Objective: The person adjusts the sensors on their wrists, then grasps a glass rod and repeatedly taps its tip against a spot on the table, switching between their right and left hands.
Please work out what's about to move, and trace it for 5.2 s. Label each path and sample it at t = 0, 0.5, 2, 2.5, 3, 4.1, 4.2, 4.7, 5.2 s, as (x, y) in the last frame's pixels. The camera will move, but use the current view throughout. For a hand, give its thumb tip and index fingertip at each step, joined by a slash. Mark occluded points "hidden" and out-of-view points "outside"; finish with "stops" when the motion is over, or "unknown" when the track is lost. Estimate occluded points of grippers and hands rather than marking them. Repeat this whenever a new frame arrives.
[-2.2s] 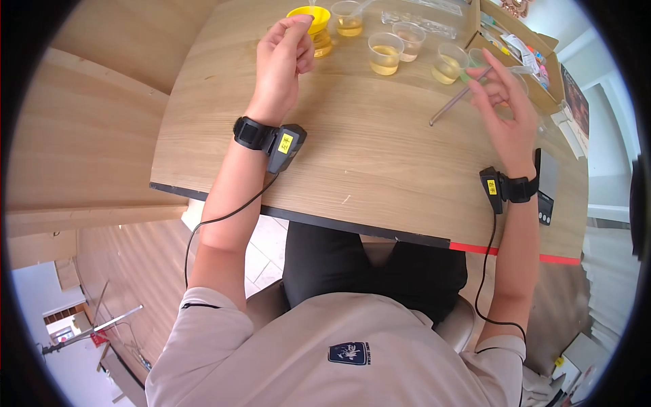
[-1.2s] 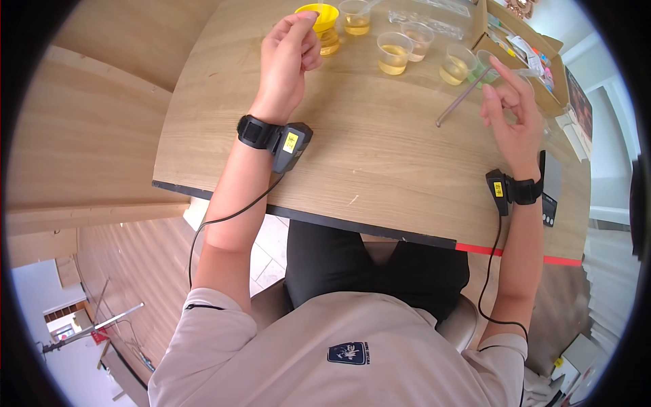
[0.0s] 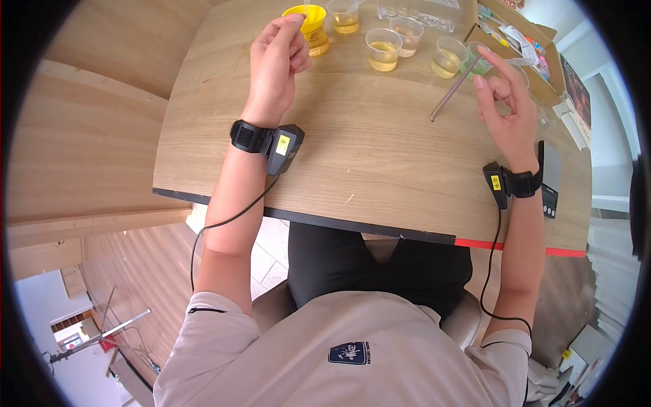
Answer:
glass stirring rod: (455, 88) (455, 86) hidden hidden hidden (494, 10) (492, 13) (474, 28) (476, 10)
clear plastic cup of yellow liquid: (384, 50) (384, 50) (384, 50) (384, 50) (384, 50) (384, 50) (384, 50) (380, 49) (361, 43)

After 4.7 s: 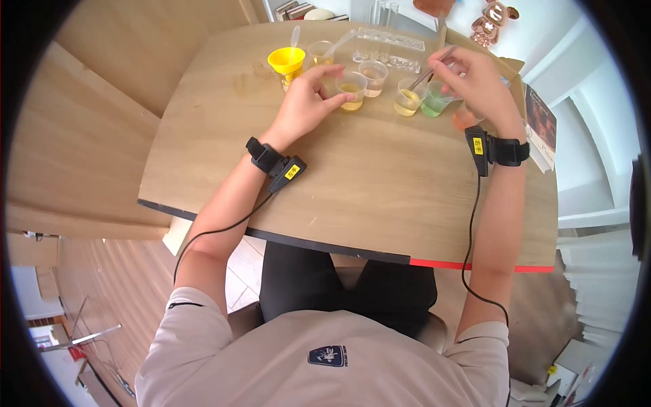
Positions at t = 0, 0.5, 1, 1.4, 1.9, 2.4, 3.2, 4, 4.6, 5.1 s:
glass stirring rod: (431, 69) (432, 53) (382, 85) (366, 98) (347, 103) (348, 107) (424, 112) (460, 115) (446, 117) (446, 111)
clear plastic cup of yellow liquid: (351, 91) (334, 84) stops
left hand: (350, 99)/(342, 69) (333, 89)/(323, 65) (330, 91)/(321, 67) (330, 87)/(331, 69) (346, 112)/(351, 101) (346, 115)/(353, 108) (334, 90)/(341, 82) (331, 86)/(340, 76) stops
right hand: (434, 64)/(433, 65) (435, 53)/(437, 49) (391, 85)/(392, 79) (370, 95)/(373, 93) (347, 106)/(357, 93) (355, 95)/(349, 77) (427, 106)/(432, 108) (464, 106)/(467, 111) (450, 108)/(454, 112) (450, 101)/(453, 104)

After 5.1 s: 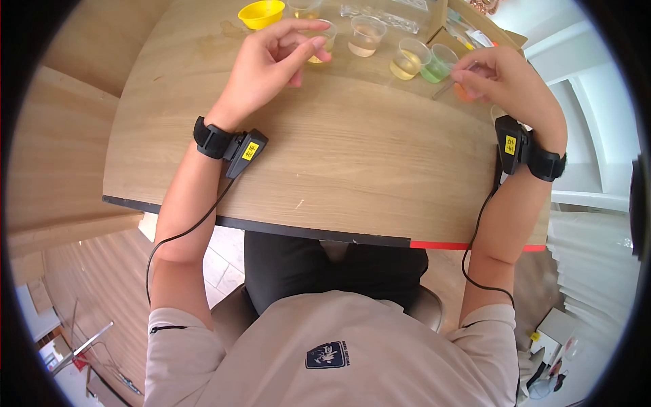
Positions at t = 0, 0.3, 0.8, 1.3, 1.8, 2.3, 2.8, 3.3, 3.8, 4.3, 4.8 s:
glass stirring rod: (456, 79) (456, 82) (415, 77) (409, 75) (426, 80) (434, 86) (427, 99) (427, 89) (432, 85) (437, 88) (443, 85)
right hand: (462, 70)/(463, 72) (462, 75)/(463, 78) (427, 78)/(423, 72) (431, 85)/(431, 86) (437, 83)/(438, 83) (446, 85)/(448, 89) (441, 93)/(441, 98) (436, 85)/(437, 91) (442, 84)/(447, 90) (454, 85)/(455, 89) (455, 84)/(462, 91)

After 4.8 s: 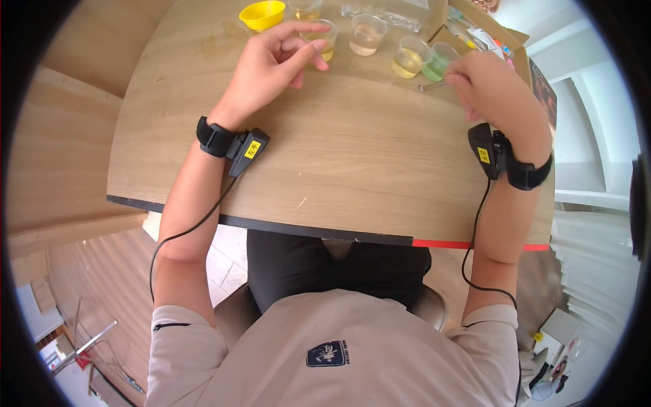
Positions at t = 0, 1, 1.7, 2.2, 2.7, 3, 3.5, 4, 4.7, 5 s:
glass stirring rod: (445, 82) (439, 104) (423, 92) (433, 87) (448, 94) (450, 99) (456, 98) (455, 97) (477, 101) (474, 100)
right hand: (457, 82)/(464, 89) (453, 96)/(456, 93) (435, 85)/(439, 78) (446, 80)/(453, 78) (462, 88)/(467, 87) (460, 89)/(466, 85) (460, 82)/(476, 82) (464, 82)/(478, 83) (485, 94)/(499, 96) (482, 95)/(502, 96)

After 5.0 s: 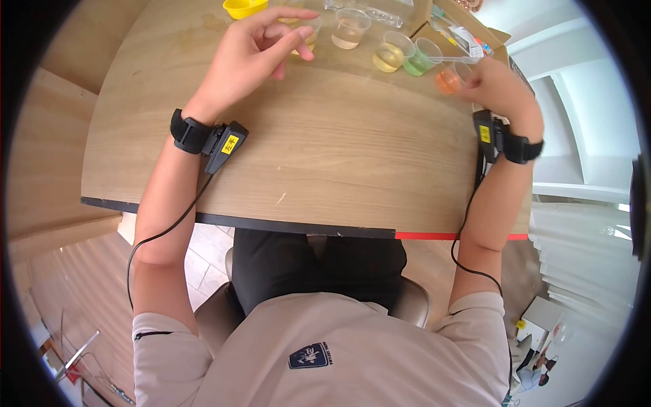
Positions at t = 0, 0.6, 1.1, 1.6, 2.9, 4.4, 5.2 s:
glass stirring rod: (455, 95) (434, 96) (419, 91) (409, 103) (456, 103) (356, 78) (325, 80)
left hand: (309, 32)/(319, 18) (304, 34)/(314, 19) (306, 31)/(317, 18) (305, 32)/(317, 17) (306, 29)/(318, 13) (297, 23)/(298, 23) (295, 23)/(300, 23)
right hand: (463, 90)/(483, 92) (441, 88)/(453, 85) (431, 81)/(438, 81) (420, 99)/(430, 99) (461, 112)/(457, 100) (364, 85)/(366, 76) (343, 81)/(344, 70)

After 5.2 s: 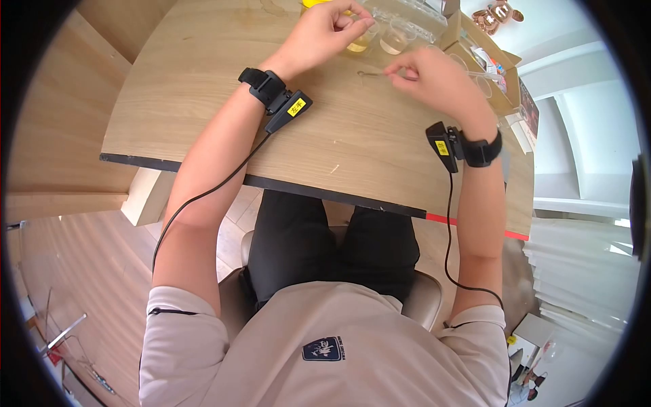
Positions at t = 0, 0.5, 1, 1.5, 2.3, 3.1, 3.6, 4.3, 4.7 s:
glass stirring rod: (384, 74) (407, 72) (396, 84) (422, 71) (415, 76) (374, 70) (393, 74) (402, 67) (394, 69)
right hand: (402, 77)/(400, 69) (416, 72)/(418, 68) (403, 81)/(407, 80) (428, 74)/(431, 74) (429, 83)/(430, 81) (389, 76)/(391, 75) (400, 73)/(405, 71) (408, 67)/(407, 64) (403, 68)/(405, 68)

